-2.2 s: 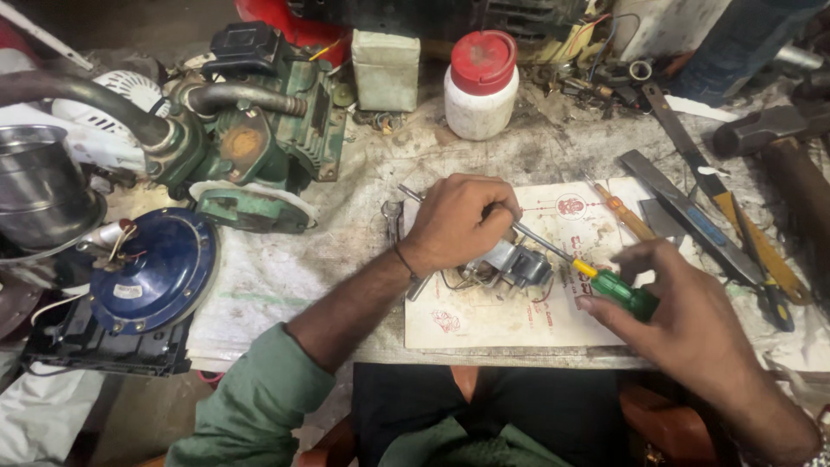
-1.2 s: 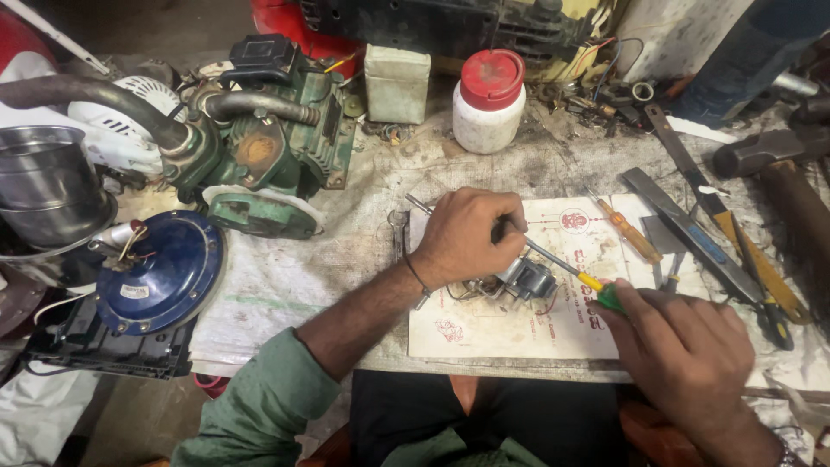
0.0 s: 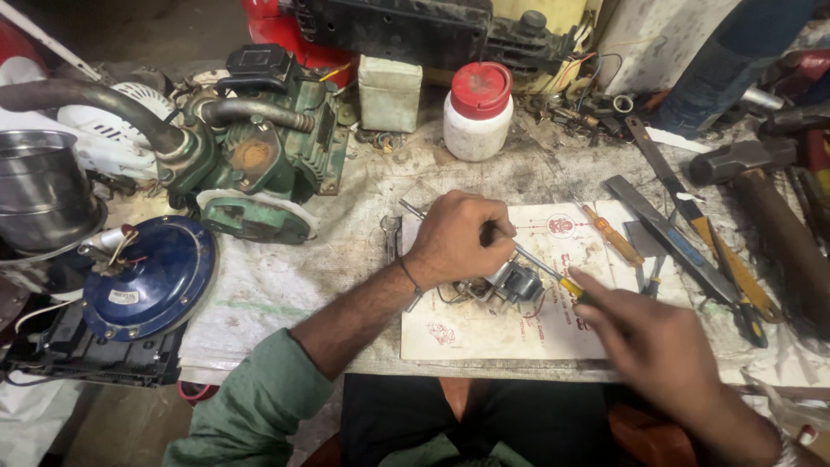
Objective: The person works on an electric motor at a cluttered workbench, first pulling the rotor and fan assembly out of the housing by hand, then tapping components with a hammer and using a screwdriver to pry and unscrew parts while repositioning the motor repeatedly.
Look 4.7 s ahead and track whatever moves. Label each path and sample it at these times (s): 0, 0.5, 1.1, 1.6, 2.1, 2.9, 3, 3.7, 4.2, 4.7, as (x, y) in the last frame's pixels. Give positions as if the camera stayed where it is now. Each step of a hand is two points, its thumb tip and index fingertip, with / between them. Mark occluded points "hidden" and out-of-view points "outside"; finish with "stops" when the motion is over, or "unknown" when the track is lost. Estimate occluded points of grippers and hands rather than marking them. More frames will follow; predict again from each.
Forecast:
green-handled screwdriver with yellow collar: (571, 287) (573, 288) (566, 291) (570, 288) (566, 285) (572, 282) (573, 282) (566, 283) (572, 286) (538, 314)
small silver electric motor with shaft: (497, 275) (495, 273) (495, 273) (496, 273) (496, 274) (495, 271) (496, 273) (495, 273) (491, 269) (468, 252)
left hand: (504, 237)/(502, 238) (501, 223)/(507, 235) (505, 228)/(501, 238) (506, 227)/(500, 236) (505, 226)/(499, 237) (503, 225)/(499, 235) (503, 226)/(501, 233) (503, 227)/(500, 235) (490, 221)/(511, 210) (513, 295)/(537, 286)
right hand: (582, 318)/(578, 276) (595, 322)/(593, 286) (586, 310)/(568, 287) (587, 319)/(585, 281) (586, 311)/(584, 283) (598, 285)/(576, 278) (585, 311)/(592, 283) (586, 313)/(594, 283) (589, 309)/(581, 277) (547, 350)/(561, 308)

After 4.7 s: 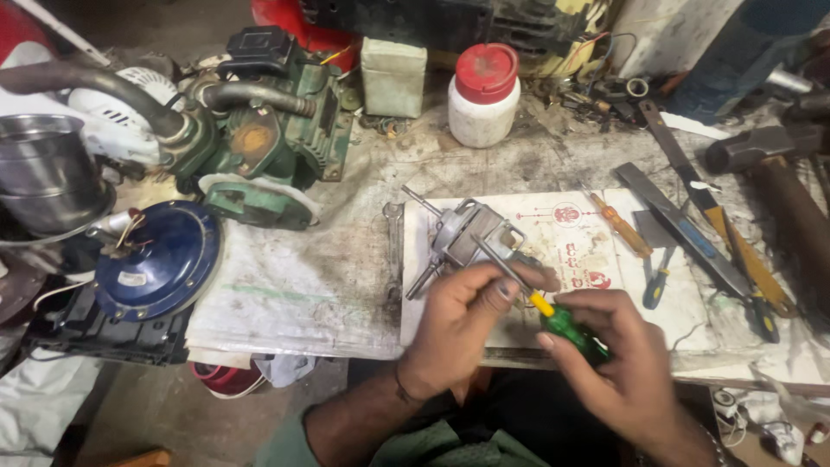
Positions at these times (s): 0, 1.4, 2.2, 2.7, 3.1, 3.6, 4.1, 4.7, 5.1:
green-handled screwdriver with yellow collar: (541, 304) (535, 300) (518, 304) (573, 253) (570, 264) (573, 273) (574, 275) (570, 283) (568, 291)
small silver electric motor with shaft: (469, 237) (469, 237) (469, 237) (489, 249) stops
left hand: (516, 285)/(541, 276) (483, 340)/(496, 295) (479, 306)/(488, 286) (523, 267)/(509, 174) (525, 275)/(501, 225) (526, 275)/(500, 228) (527, 276)/(500, 231) (526, 286)/(496, 234) (529, 289)/(502, 235)
right hand: (550, 340)/(566, 299) (559, 323)/(552, 284) (555, 318)/(537, 294) (590, 291)/(603, 254) (582, 299)/(586, 264) (591, 308)/(596, 269) (589, 305)/(600, 275) (582, 312)/(580, 279) (587, 319)/(571, 288)

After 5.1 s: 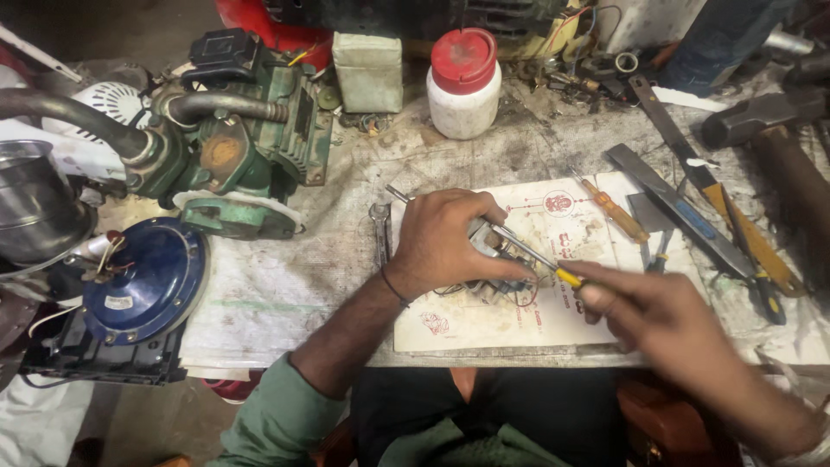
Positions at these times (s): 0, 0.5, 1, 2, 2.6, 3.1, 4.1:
green-handled screwdriver with yellow collar: (568, 278) (569, 264) (572, 266) (586, 268) (580, 265) (586, 263) (582, 240)
left hand: (526, 280)/(496, 227) (530, 280)/(499, 229) (538, 274)/(503, 226) (542, 275)/(507, 228) (535, 273)/(504, 223) (538, 271)/(504, 224) (496, 287)/(497, 187)
right hand: (590, 306)/(571, 274) (603, 304)/(584, 261) (597, 305)/(594, 272) (610, 304)/(613, 270) (602, 288)/(598, 258) (594, 281)/(600, 255) (627, 280)/(596, 253)

